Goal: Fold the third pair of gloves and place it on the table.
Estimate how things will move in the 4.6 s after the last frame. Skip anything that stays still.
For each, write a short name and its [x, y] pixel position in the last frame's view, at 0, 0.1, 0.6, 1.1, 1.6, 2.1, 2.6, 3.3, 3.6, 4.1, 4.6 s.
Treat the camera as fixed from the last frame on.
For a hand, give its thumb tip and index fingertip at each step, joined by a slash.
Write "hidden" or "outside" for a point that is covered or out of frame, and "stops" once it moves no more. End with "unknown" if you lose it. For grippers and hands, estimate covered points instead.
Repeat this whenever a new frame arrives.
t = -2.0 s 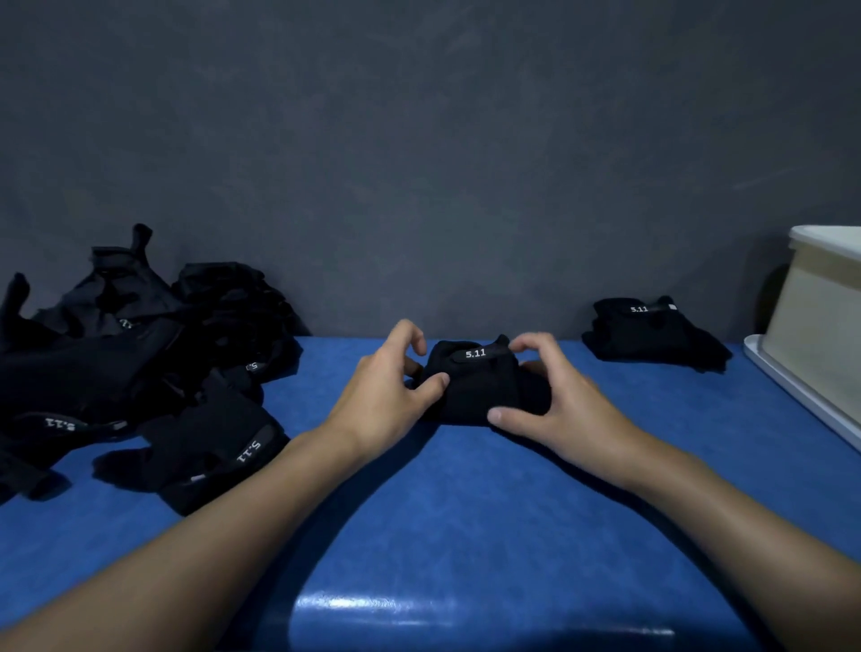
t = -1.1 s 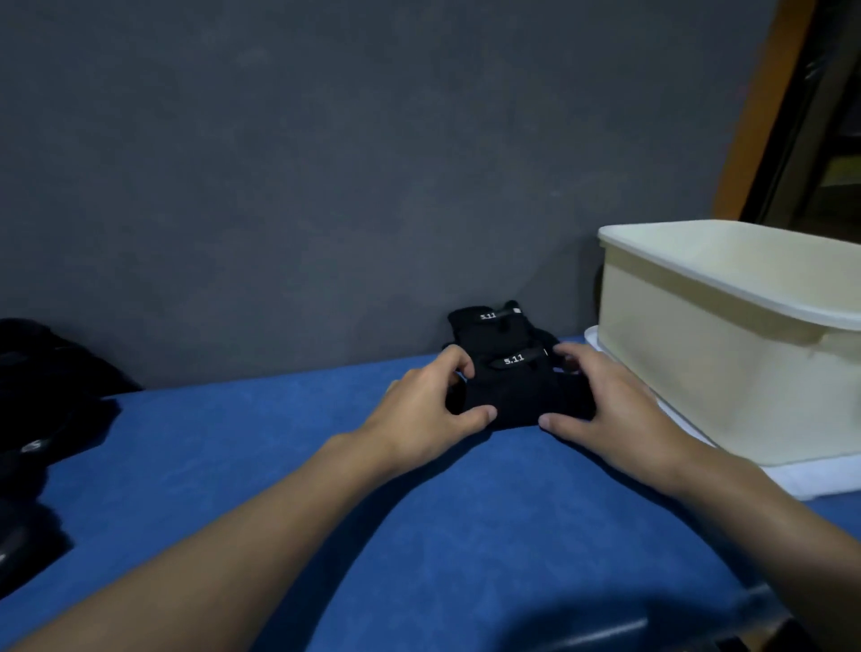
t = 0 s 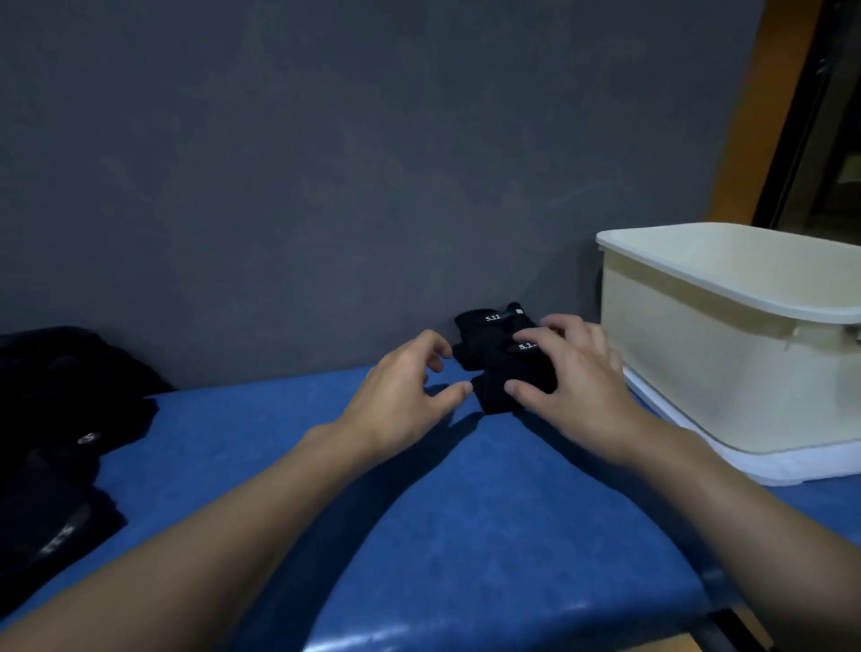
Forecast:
black fingerless glove: [47, 524] [47, 524] [47, 524] [67, 519] [197, 487] [281, 463] [266, 469] [211, 449] [237, 457] [245, 477] [278, 507]
left hand: [471, 382]/[452, 356] [435, 387]/[415, 362] [69, 464]/[57, 452] outside [72, 516]/[90, 489] [224, 467]/[219, 439] [217, 476]/[226, 438] [170, 441]/[168, 428] [168, 423]/[157, 371] [174, 401]/[167, 384] [240, 504]/[235, 469]
right hand: [505, 378]/[512, 330] [468, 382]/[476, 336] [169, 472]/[173, 437] [30, 545]/[37, 501] [205, 479]/[198, 451] [295, 471]/[289, 447] [256, 533]/[253, 484] [146, 516]/[198, 454] [223, 427]/[225, 429] [275, 420]/[251, 412] [254, 515]/[249, 448]

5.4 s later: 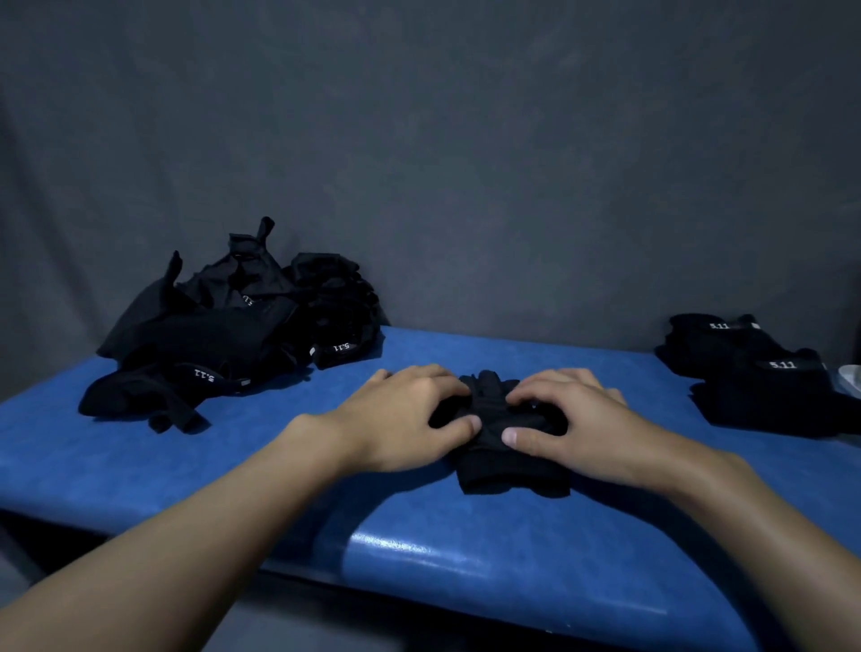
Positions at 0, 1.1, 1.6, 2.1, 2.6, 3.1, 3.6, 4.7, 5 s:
black fingerless glove: hidden [391, 315] [417, 342] [415, 370] [453, 353] [504, 337] [430, 362] [362, 438] [366, 443]
black fingerless glove: hidden [411, 329] [441, 352] [395, 349] [411, 329] [431, 348] [431, 348] [431, 348] [419, 345]
left hand: [478, 418]/[470, 390] [378, 315]/[376, 274] [394, 346]/[404, 322] [402, 355]/[413, 328] [400, 311]/[394, 282] [438, 295]/[420, 286] [408, 327]/[400, 272] [356, 448]/[358, 421] [358, 387]/[363, 376]
right hand: [500, 426]/[499, 391] [473, 412]/[472, 387] [467, 391]/[465, 348] [435, 349]/[425, 345] [466, 349]/[461, 326] [517, 333]/[516, 290] [469, 345]/[460, 285] [382, 408]/[385, 386] [414, 361]/[407, 338]

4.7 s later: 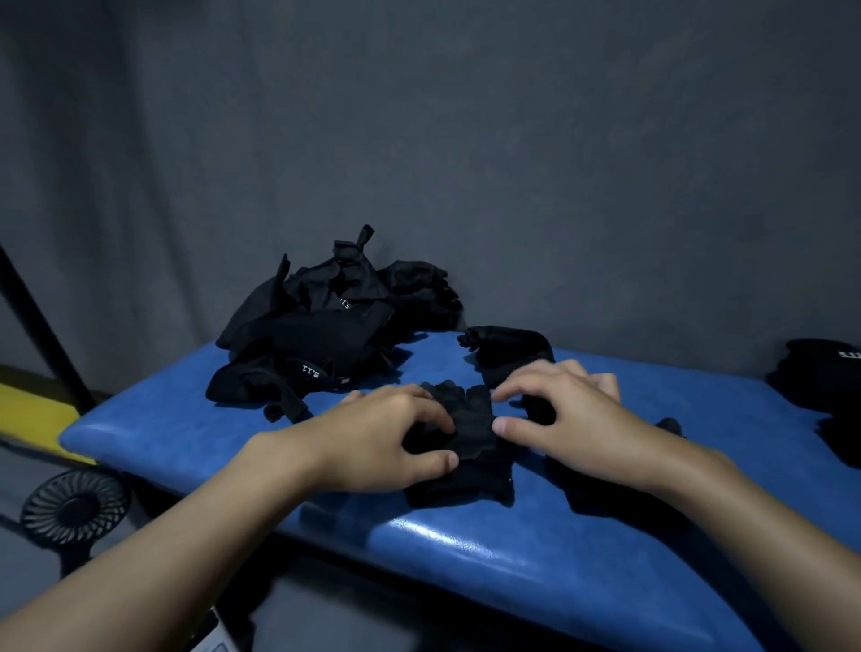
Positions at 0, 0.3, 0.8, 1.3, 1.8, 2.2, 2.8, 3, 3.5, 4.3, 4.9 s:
black fingerless glove: [460, 444] [461, 442] [485, 446] stops
black fingerless glove: [511, 354] [504, 354] [522, 325] [554, 333] [552, 339] [565, 324] [585, 337] [604, 357] [600, 434] [600, 439] [605, 442]
left hand: [460, 453]/[455, 426] [459, 393]/[459, 381] [473, 338]/[472, 310] [516, 314]/[492, 280] [512, 324]/[513, 307] [587, 296]/[580, 290] [559, 301]/[591, 289] [582, 330]/[576, 296] [574, 408]/[568, 402] [597, 436]/[568, 394] [603, 415]/[581, 382]
right hand: [487, 416]/[485, 393] [509, 370]/[501, 347] [551, 309]/[539, 285] [581, 305]/[568, 266] [593, 327]/[575, 279] [617, 330]/[590, 248] [638, 333]/[653, 326] [655, 340]/[648, 313] [650, 404]/[631, 379] [686, 425]/[673, 415] [642, 411]/[626, 394]

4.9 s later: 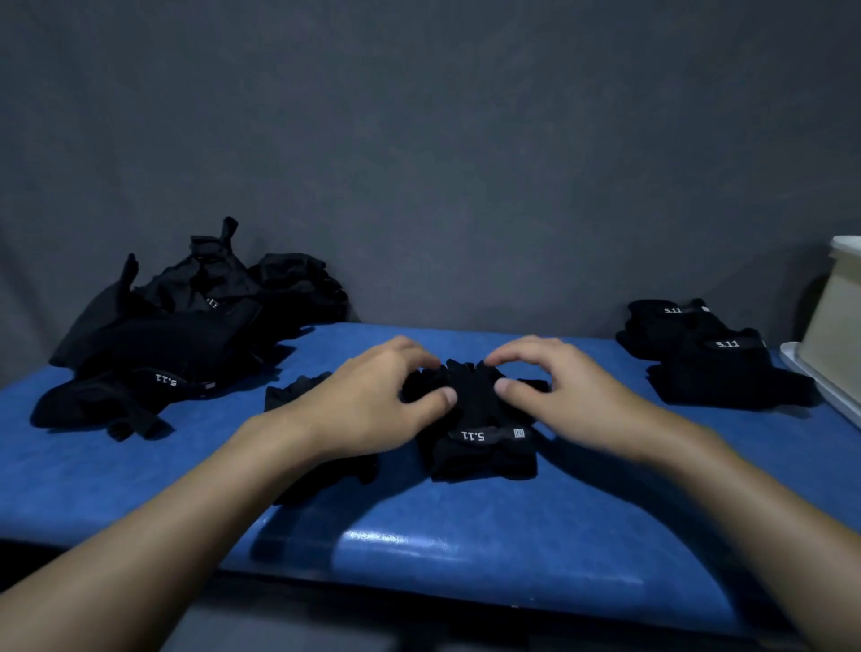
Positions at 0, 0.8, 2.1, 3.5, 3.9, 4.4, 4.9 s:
black fingerless glove: [480, 441] [477, 434] [468, 430] [475, 397] [479, 397] [646, 434] [787, 443]
black fingerless glove: [478, 413] [472, 408] [463, 410] [472, 387] [477, 390] [654, 429] [799, 439]
left hand: [455, 388]/[444, 359] [437, 395]/[426, 379] [457, 438]/[468, 407] [446, 385]/[433, 347] [450, 385]/[428, 387] [611, 454]/[591, 413] [743, 458]/[719, 420]
right hand: [492, 379]/[480, 366] [487, 409]/[479, 376] [513, 478]/[487, 429] [496, 370]/[504, 352] [490, 429]/[492, 358] [649, 471]/[645, 389] [803, 478]/[803, 404]

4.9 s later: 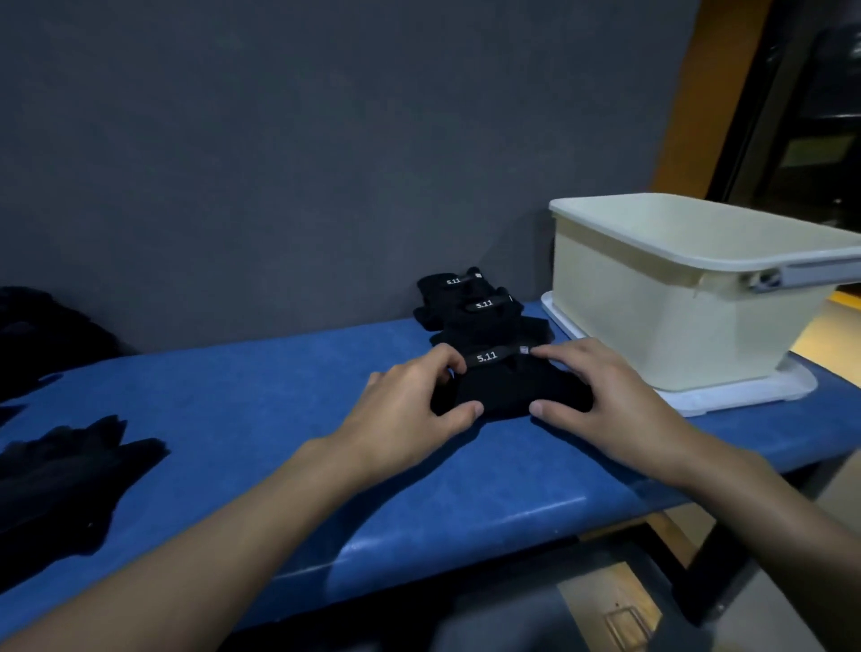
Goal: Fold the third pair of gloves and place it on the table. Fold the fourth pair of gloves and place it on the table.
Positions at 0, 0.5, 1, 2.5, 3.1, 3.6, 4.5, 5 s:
black fingerless glove: [500, 383] [504, 372] [502, 367] hidden hidden [416, 392] stops
black fingerless glove: [61, 497] [61, 497] [61, 497] [17, 473] outside stops
black fingerless glove: [499, 378] [503, 366] [501, 362] hidden hidden [415, 388] stops
black fingerless glove: hidden hidden hidden outside outside [109, 351] [140, 375] [135, 402]
left hand: [481, 403]/[463, 375] [488, 388]/[470, 361] [478, 374]/[460, 351] outside outside outside/[21, 288] [8, 369]/[6, 324] [35, 419]/[10, 351]
right hand: [527, 407]/[525, 345] [530, 384]/[532, 337] [519, 370]/[525, 318] [68, 484]/[96, 444] [54, 440]/[47, 395] outside/[4, 318] [112, 364]/[93, 342] [106, 371]/[126, 313]

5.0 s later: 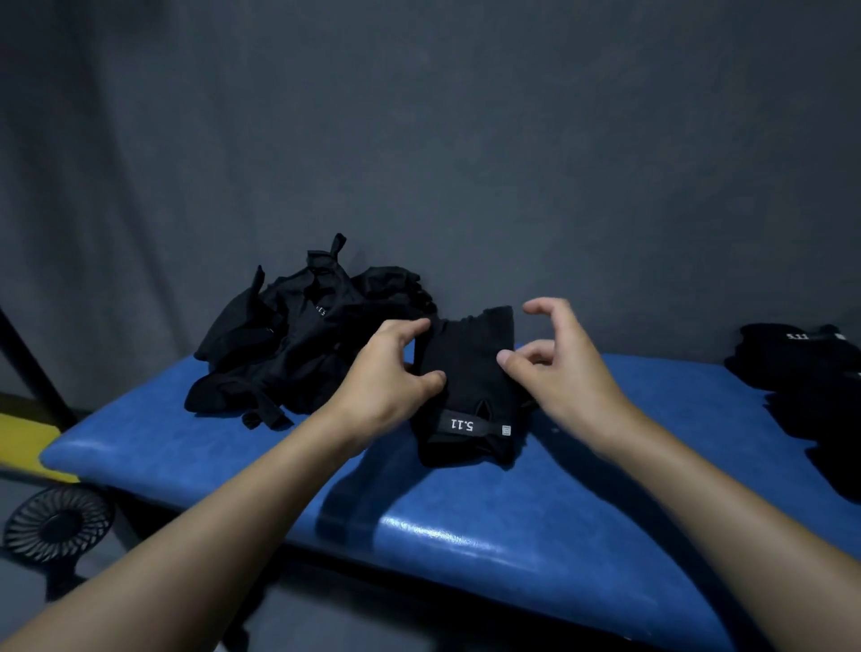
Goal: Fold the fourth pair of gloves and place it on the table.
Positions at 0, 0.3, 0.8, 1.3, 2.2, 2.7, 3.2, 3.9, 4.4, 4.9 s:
black fingerless glove: [465, 444] [465, 444] [471, 426] [477, 423] [473, 423] [475, 423] [467, 420] [467, 418] [469, 418] [482, 419]
black fingerless glove: [471, 376] [464, 398] [470, 398] [475, 398] [471, 397] [472, 398] [466, 398] [465, 400] [468, 395] [484, 401]
left hand: [444, 373]/[428, 317] [444, 392]/[421, 354] [478, 432]/[471, 398] [480, 436]/[477, 409] [449, 390]/[444, 385] [453, 398]/[437, 374] [465, 428]/[459, 391] [456, 417]/[454, 386] [462, 427]/[464, 392] [449, 412]/[452, 407]
right hand: [499, 351]/[520, 308] [533, 373]/[524, 353] [520, 383]/[521, 386] [520, 384]/[507, 369] [488, 387]/[487, 366] [492, 387]/[489, 362] [489, 417]/[480, 391] [484, 400]/[474, 390] [500, 452]/[476, 399] [510, 375]/[491, 375]

